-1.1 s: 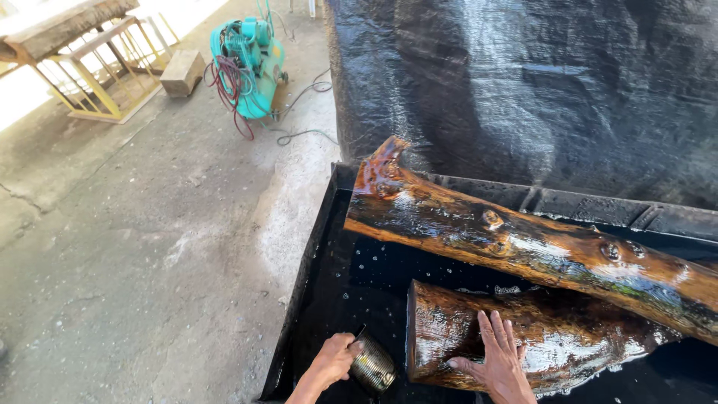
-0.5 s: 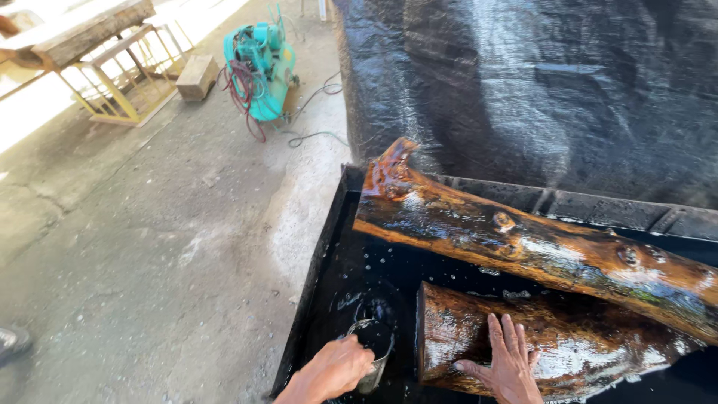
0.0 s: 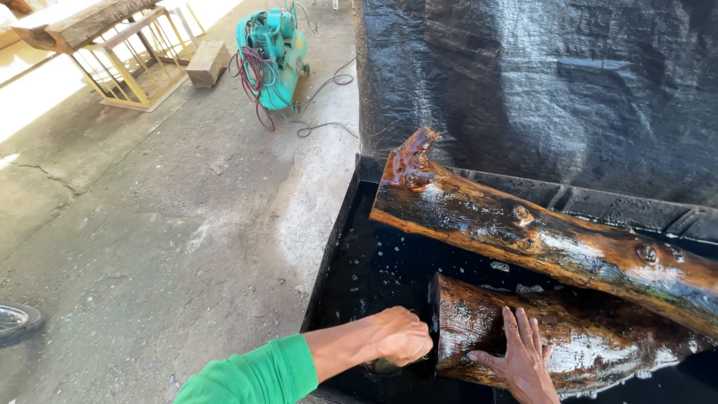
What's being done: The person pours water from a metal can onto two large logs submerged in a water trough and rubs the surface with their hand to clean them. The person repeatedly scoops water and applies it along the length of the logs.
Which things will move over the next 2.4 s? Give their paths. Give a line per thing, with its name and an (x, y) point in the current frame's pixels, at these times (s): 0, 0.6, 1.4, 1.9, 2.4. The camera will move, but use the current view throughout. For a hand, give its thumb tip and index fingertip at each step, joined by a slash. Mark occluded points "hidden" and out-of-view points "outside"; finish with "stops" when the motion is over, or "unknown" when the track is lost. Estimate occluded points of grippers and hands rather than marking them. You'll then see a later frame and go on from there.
metal can: (385, 361) (385, 282) (370, 357) (380, 350) (396, 299)
left hand: (396, 350)/(397, 352) (410, 309)/(412, 306) (376, 347)/(375, 347) (396, 335)/(392, 331) (382, 323)/(382, 320)

